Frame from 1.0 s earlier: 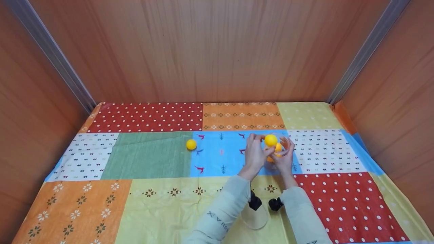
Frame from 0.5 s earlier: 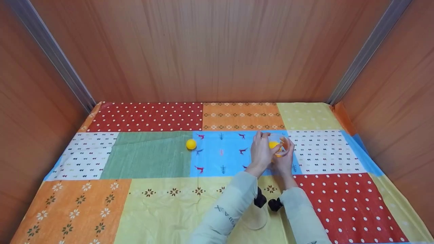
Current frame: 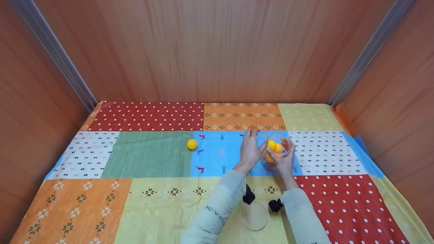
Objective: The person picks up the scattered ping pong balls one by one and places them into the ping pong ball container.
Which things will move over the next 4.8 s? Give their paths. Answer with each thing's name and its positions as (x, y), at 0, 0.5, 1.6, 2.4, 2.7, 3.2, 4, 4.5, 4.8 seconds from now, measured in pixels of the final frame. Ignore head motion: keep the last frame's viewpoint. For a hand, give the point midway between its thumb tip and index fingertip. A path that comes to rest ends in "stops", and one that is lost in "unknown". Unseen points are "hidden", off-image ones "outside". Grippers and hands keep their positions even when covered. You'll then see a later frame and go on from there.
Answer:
orange ping pong ball: (192, 144) (192, 144) hidden (193, 143) (194, 143) (201, 142) (227, 142) (248, 143) (262, 143)
left hand: (261, 135) (237, 133) (200, 138) (194, 142) (195, 141) (203, 140) (230, 139) (251, 141) (265, 140)

